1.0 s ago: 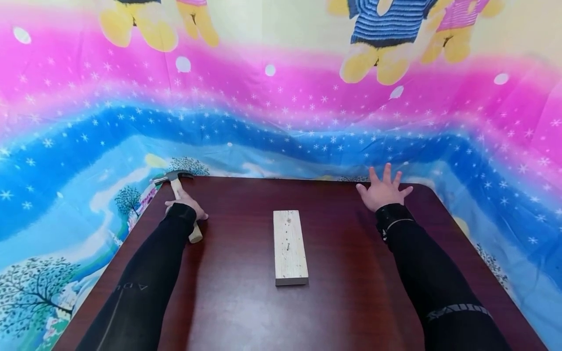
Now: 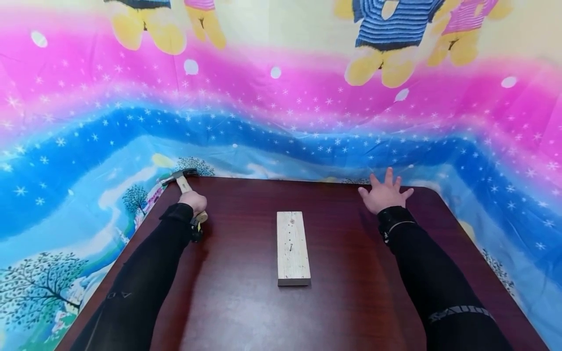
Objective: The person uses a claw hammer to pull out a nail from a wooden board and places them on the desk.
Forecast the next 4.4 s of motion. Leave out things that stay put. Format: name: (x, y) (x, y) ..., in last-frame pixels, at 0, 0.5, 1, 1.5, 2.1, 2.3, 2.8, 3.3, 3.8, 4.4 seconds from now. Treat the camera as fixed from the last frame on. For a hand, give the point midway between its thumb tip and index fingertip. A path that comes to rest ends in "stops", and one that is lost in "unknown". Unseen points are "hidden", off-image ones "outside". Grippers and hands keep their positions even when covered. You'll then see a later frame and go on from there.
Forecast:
claw hammer with wooden handle: (187, 192) (185, 190) (184, 167) (195, 129) (246, 107) (265, 123) (290, 148) (297, 165) (310, 178) (320, 184)
left hand: (199, 204) (193, 197) (194, 178) (208, 156) (234, 147) (245, 153) (261, 167) (272, 176) (277, 185) (286, 183)
right hand: (367, 181) (373, 184) (371, 188) (363, 186) (313, 159) (293, 158) (282, 148) (283, 157) (298, 190) (306, 193)

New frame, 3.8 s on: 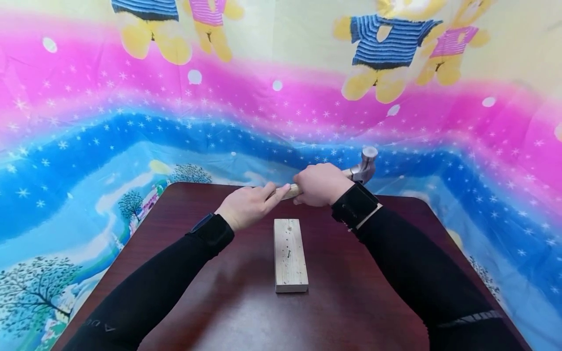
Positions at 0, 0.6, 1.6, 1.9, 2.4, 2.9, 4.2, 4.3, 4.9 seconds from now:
claw hammer with wooden handle: (312, 185) (321, 191) (339, 187) (336, 187) (317, 191) (291, 213) (280, 218) (280, 216) (281, 211)
left hand: (278, 192) (287, 190) (277, 241) (279, 247) stops
right hand: (298, 197) (305, 200) (323, 192) (320, 193) (308, 199) (290, 227) (275, 227) (275, 225) (279, 220)

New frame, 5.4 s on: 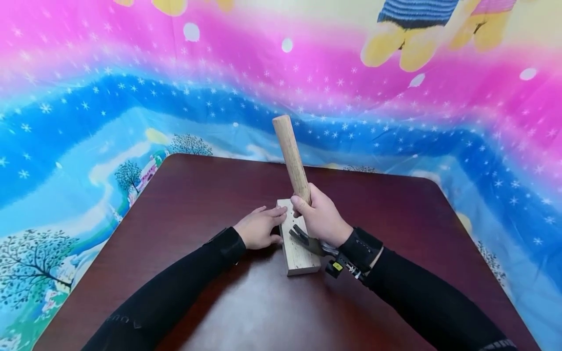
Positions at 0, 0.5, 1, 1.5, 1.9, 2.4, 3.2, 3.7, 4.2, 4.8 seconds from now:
claw hammer with wooden handle: (301, 186) (301, 188) (298, 186) (299, 187) (300, 186) (302, 188) (303, 191) (321, 195) (343, 205) (366, 215)
right hand: (295, 200) (285, 168) (276, 123) (276, 131) (276, 132) (279, 133) (282, 134) (321, 141) (366, 157) (420, 175)

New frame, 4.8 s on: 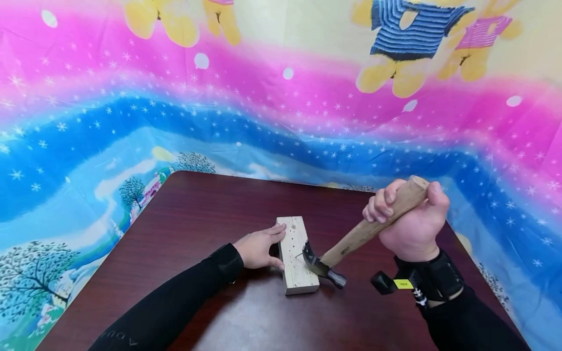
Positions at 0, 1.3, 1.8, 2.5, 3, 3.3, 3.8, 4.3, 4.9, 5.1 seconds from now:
claw hammer with wooden handle: (361, 234) (383, 191) (390, 186) (390, 191) (384, 195) (383, 197) (373, 203) (370, 202) (372, 206) (373, 208)
small metal nail: hidden (311, 213) (323, 218) (319, 230) (309, 229) (309, 231) (305, 221) (289, 214) (213, 232) (190, 250)
left hand: (285, 250) (286, 251) (287, 226) (311, 217) (310, 226) (308, 230) (305, 221) (287, 216) (214, 236) (192, 253)
right hand: (411, 196) (468, 137) (471, 129) (460, 138) (453, 141) (453, 141) (428, 143) (417, 146) (422, 155) (421, 156)

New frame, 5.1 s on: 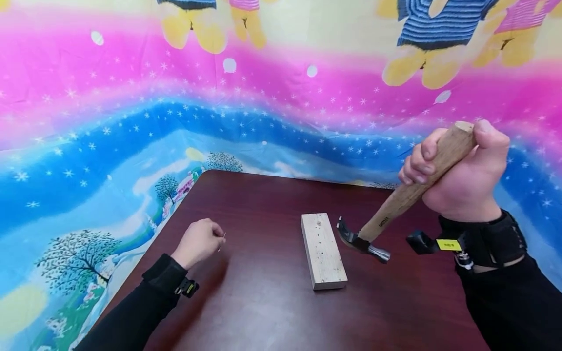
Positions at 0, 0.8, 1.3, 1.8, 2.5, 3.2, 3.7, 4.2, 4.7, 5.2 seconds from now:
claw hammer with wooden handle: (400, 202) (399, 205) (397, 207) (391, 209) (366, 211) (349, 207) (338, 208) (309, 218) (276, 236) (254, 259)
small metal nail: (221, 242) (203, 260) stops
left hand: (223, 244) (196, 266) (198, 267) (200, 261) (300, 193) (343, 221) (335, 225) (310, 230) (278, 243) (257, 261)
right hand: (451, 148) (448, 153) (444, 157) (435, 157) (400, 159) (378, 156) (357, 142) (358, 140) (390, 148) (415, 158)

